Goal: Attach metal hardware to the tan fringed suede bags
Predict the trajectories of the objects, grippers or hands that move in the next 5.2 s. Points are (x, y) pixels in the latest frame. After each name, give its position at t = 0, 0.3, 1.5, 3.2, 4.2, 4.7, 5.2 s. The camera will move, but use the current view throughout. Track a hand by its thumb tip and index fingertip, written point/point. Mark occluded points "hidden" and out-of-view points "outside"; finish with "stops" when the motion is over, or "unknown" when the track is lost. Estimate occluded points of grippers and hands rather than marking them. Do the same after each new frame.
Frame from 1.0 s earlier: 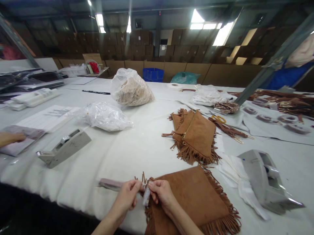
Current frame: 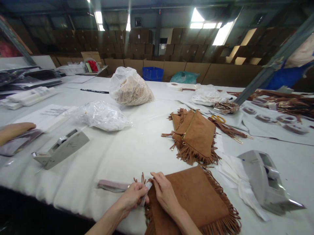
tan fringed suede bag: (192, 199) (193, 199) (191, 202) hidden (179, 204) (186, 202) (188, 200)
right hand: (155, 179)/(150, 179) (155, 182)/(148, 183) (148, 185)/(150, 197) (305, 204)/(308, 210) (195, 199)/(194, 202) (147, 187)/(150, 197) (147, 185)/(148, 196)

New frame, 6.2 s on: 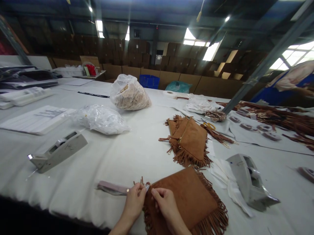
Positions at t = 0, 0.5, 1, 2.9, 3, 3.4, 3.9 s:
white tissue wrap: (146, 187) (147, 193) (148, 201) hidden (151, 196) (150, 192) (142, 190)
left hand: (148, 186)/(145, 194) (149, 190)/(148, 201) (150, 191)/(150, 192) unknown
right hand: (152, 187)/(152, 199) (149, 189)/(147, 197) (151, 187)/(149, 193) (155, 188)/(154, 199) (172, 185)/(166, 192) (228, 191)/(223, 186) (173, 183)/(168, 177)

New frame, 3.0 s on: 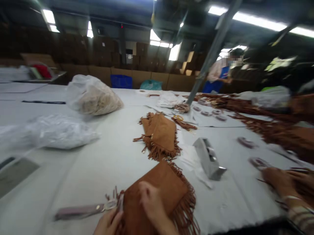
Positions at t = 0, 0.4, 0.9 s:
tan fringed suede bag: (157, 195) (155, 192) (151, 191)
white tissue wrap: (120, 203) (119, 200) (110, 201)
left hand: (125, 208)/(123, 214) (123, 201)/(123, 204) (105, 204)/(109, 204)
right hand: (140, 184)/(136, 193) (192, 171)/(188, 167) (142, 182)/(137, 177)

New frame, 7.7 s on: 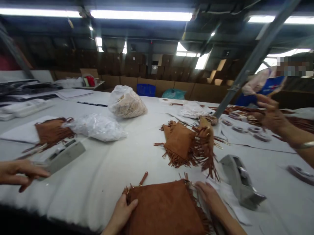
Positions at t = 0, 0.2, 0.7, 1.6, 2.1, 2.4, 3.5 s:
tan fringed suede bag: (164, 209) (157, 206) (160, 207) (159, 206) (159, 204) (159, 203) (158, 200)
suede wrist strap with gold clasp: hidden (193, 200) (159, 209) (139, 211) (134, 214) stops
left hand: (135, 198)/(134, 187) (127, 186)/(128, 184) (126, 190)/(126, 194) (124, 193)/(127, 196) (125, 194)/(130, 188) (126, 194)/(131, 187) (124, 187)/(127, 190)

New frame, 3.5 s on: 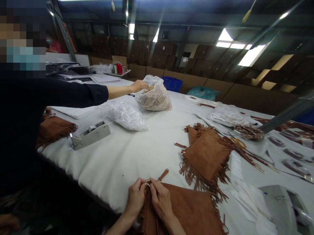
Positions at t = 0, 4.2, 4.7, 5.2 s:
tan fringed suede bag: (182, 211) (188, 216) stops
suede wrist strap with gold clasp: (152, 212) (152, 198) stops
clear plastic sleeve: hidden (169, 229) outside outside
left hand: (145, 183)/(147, 186) (170, 221)/(170, 221) (167, 222)/(162, 227) (160, 226)/(155, 230)

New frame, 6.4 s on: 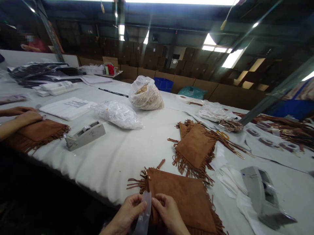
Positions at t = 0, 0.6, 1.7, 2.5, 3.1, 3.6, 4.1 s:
suede wrist strap with gold clasp: (148, 185) (148, 185) (148, 187) (138, 192) (129, 196) (131, 194) (134, 192)
clear plastic sleeve: (144, 212) (137, 221) (130, 220) (129, 214) (124, 210) hidden hidden
left hand: (147, 202)/(147, 203) (140, 216)/(136, 220) (136, 212)/(137, 212) (137, 200)/(134, 204) (137, 188)/(136, 187) unknown
right hand: (152, 197)/(152, 203) (135, 203)/(139, 206) (143, 191)/(141, 194) (142, 177)/(144, 183) (145, 180)/(141, 178) (140, 197)/(142, 186) (153, 189)/(149, 185)

